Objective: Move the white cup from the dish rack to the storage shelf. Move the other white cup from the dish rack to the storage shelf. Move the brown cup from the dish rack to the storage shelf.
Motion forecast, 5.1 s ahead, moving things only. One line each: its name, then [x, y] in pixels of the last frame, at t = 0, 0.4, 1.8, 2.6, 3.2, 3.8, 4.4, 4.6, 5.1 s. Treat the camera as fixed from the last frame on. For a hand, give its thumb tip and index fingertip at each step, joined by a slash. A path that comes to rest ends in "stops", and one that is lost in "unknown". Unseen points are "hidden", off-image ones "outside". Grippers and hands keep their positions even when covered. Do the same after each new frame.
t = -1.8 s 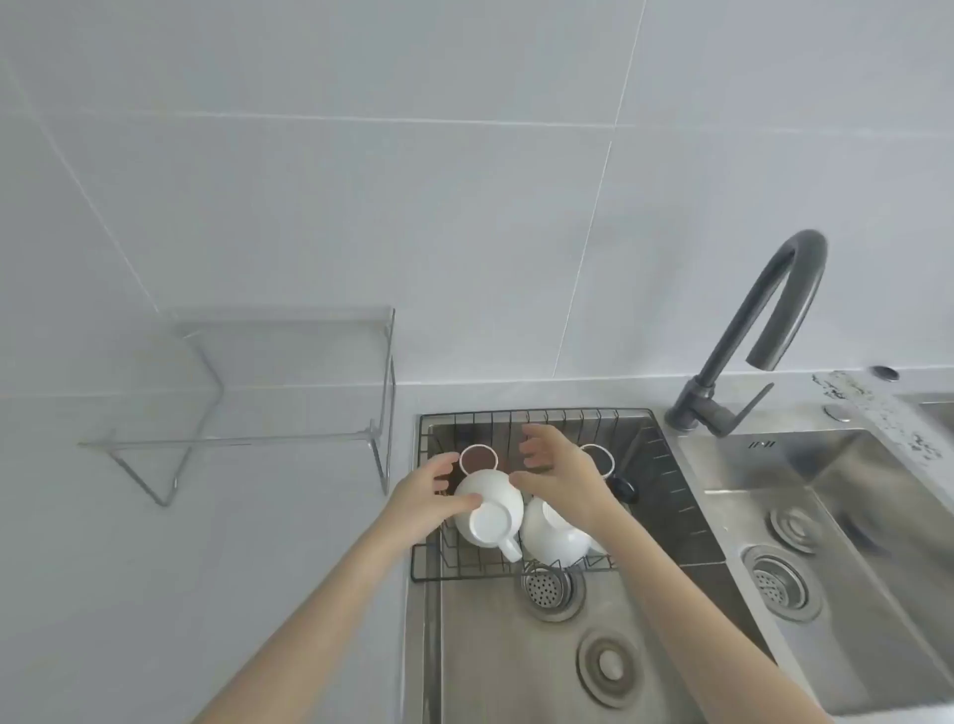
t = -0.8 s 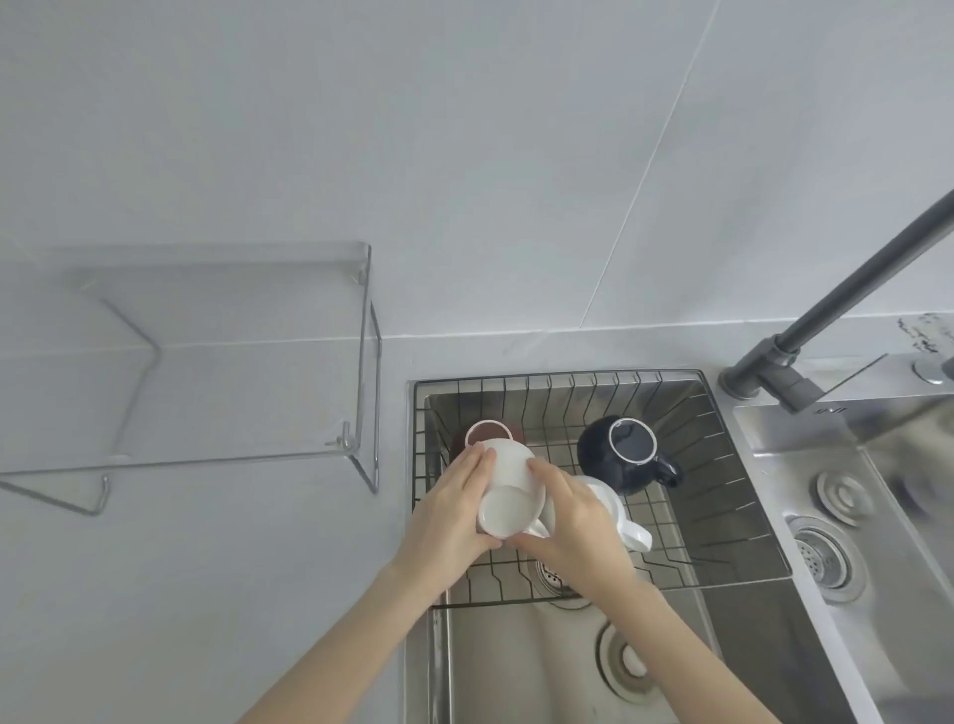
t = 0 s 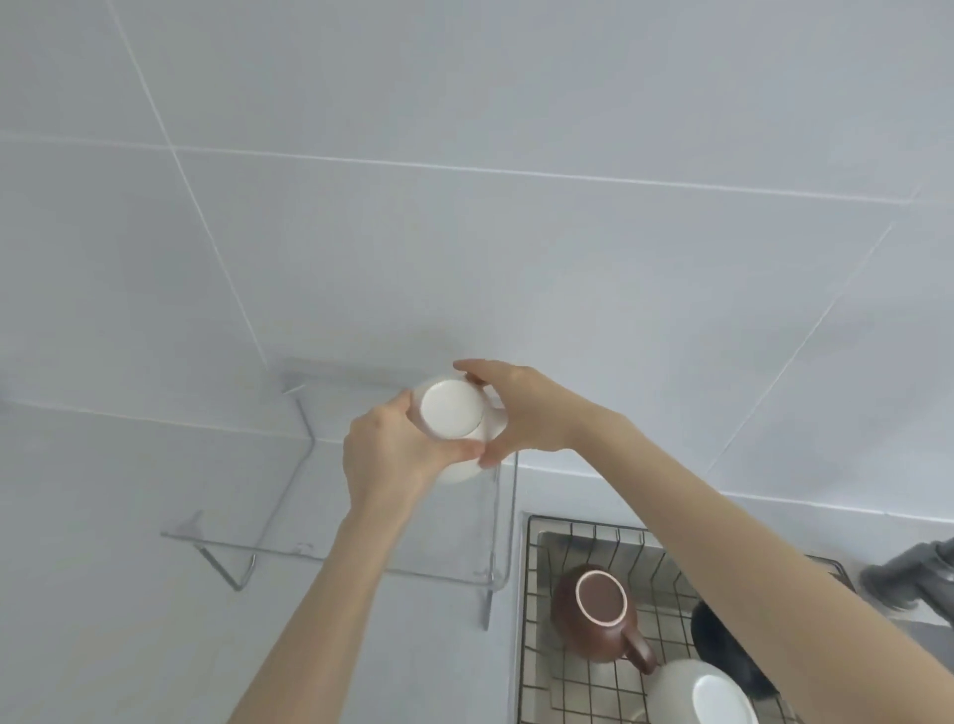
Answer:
large white cup: [701, 697] [701, 697] [691, 713] [596, 526] [443, 489] [458, 505] [436, 507] stops
brown cup: [595, 612] [595, 612] [595, 612] [595, 612] [595, 612] [595, 612] [601, 603] [600, 604] [629, 516]
left hand: [491, 445]/[442, 415] [480, 423]/[429, 428] outside/[681, 676] [616, 565]/[572, 479] [417, 491]/[405, 462] [462, 496]/[461, 447] [600, 618]/[572, 566] [599, 619]/[573, 563] [631, 543]/[603, 457]
right hand: [482, 465]/[456, 368] [481, 447]/[460, 392] outside/[732, 691] [625, 601]/[646, 546] [411, 517]/[475, 526] [578, 514]/[570, 489] [609, 657]/[621, 614] [604, 646]/[621, 610] [638, 572]/[668, 514]

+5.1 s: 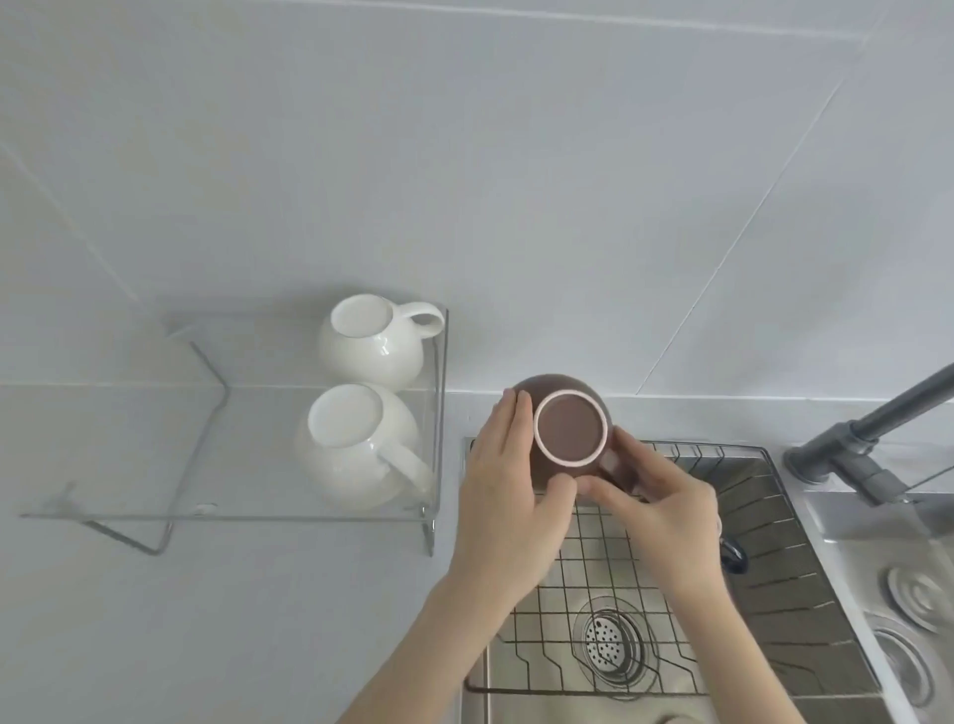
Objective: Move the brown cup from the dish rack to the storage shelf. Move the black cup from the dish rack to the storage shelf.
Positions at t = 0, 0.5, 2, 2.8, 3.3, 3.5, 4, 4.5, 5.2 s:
brown cup: [563, 431] [196, 317] [196, 336] stops
black cup: [729, 551] [729, 551] [729, 551] [685, 528] [677, 489] [663, 413] [191, 380] [119, 439] [113, 448]
left hand: [561, 461]/[530, 373] [94, 321]/[141, 294] [417, 406]/[447, 342] [677, 558]/[666, 499] [665, 522]/[648, 448] [625, 462]/[616, 366] [114, 478]/[66, 350] [20, 501]/[47, 417] outside
right hand: [572, 488]/[603, 425] [191, 345]/[233, 326] [509, 312]/[491, 289] [682, 559]/[708, 509] [673, 523]/[697, 475] [656, 462]/[689, 400] [135, 448]/[215, 352] [39, 489]/[113, 425] [120, 411]/[140, 399]

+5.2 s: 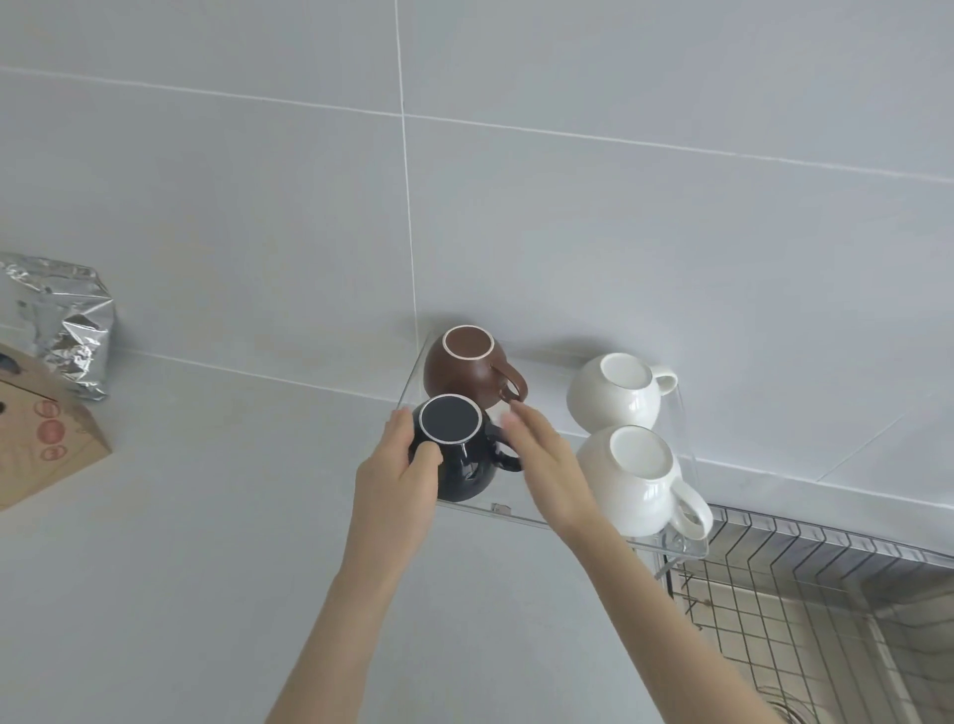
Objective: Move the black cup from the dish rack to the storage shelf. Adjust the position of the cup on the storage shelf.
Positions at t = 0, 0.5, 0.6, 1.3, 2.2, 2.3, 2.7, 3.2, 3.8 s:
left hand: [429, 444]/[453, 426] [434, 443]/[468, 417] [425, 408]/[444, 412] [436, 335]/[454, 362] [597, 356]/[599, 374] [601, 365]/[599, 377] [587, 354]/[585, 364] [589, 393]/[603, 396] [586, 442]/[593, 470]
right hand: [495, 419]/[490, 412] [551, 436]/[518, 428] [559, 428]/[532, 419] [550, 369]/[523, 366] [723, 355]/[672, 360] [717, 359]/[671, 364] [729, 396]/[678, 389] [785, 488]/[728, 452] [730, 534]/[709, 490]

